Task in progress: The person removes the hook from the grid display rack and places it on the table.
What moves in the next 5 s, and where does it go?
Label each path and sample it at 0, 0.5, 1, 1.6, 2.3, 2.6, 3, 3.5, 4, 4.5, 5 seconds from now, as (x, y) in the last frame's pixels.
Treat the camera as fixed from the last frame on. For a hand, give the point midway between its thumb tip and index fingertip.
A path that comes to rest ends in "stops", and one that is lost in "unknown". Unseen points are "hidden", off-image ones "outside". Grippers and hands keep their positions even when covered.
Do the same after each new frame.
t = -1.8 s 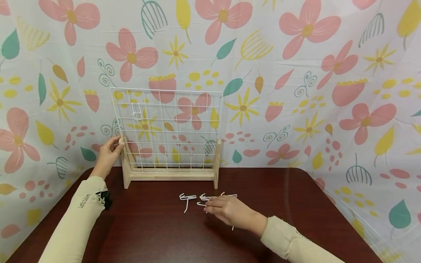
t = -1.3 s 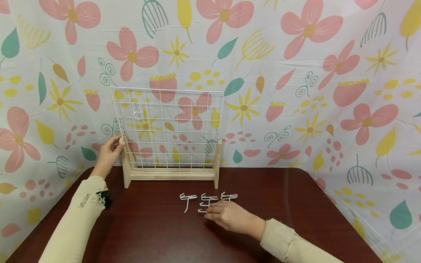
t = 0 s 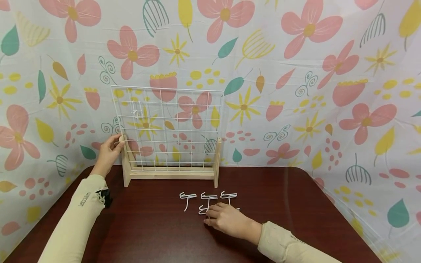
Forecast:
right hand: (213, 222) (213, 226) (212, 229) (211, 228) (206, 215) (202, 205) (195, 193) (183, 179) (168, 169) (157, 158) (153, 146)

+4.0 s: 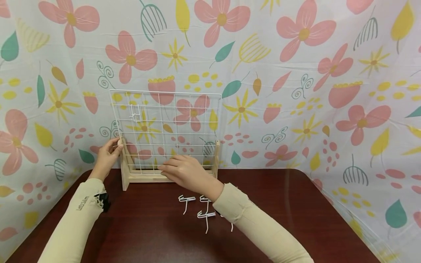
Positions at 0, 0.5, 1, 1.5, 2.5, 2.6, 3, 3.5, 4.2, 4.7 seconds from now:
white metal hook: (136, 115) (136, 115) (136, 115) (136, 115) (136, 115) (136, 115) (136, 115) (137, 113) (140, 112) (138, 107)
right hand: (166, 172) (155, 161) (151, 148) (148, 134) (138, 120) (138, 120) (139, 121) (139, 120) (141, 114) (139, 111)

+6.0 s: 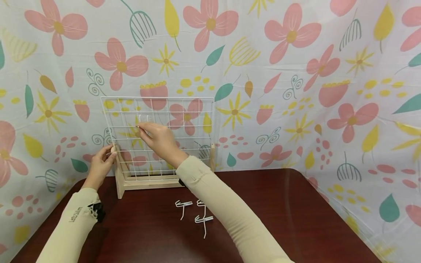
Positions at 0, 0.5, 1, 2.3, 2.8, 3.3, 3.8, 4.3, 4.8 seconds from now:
white metal hook: (142, 123) (149, 132) (157, 139) (180, 167) (180, 180) (179, 197) (178, 210) (177, 216) (178, 218)
right hand: (144, 128) (152, 137) (160, 147) (188, 176) (190, 191) (191, 209) (187, 223) (185, 229) (188, 231)

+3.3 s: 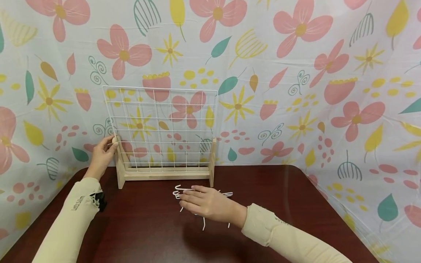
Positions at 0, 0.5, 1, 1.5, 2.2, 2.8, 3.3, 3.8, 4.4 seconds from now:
white metal hook: (181, 191) (179, 204) (177, 210) (179, 211) stops
left hand: (122, 139) (123, 139) (123, 138) (123, 138) (123, 139) (123, 138) (123, 138) (123, 137) (126, 152)
right hand: (192, 203) (187, 216) (185, 222) (188, 224) (187, 225) (186, 227) stops

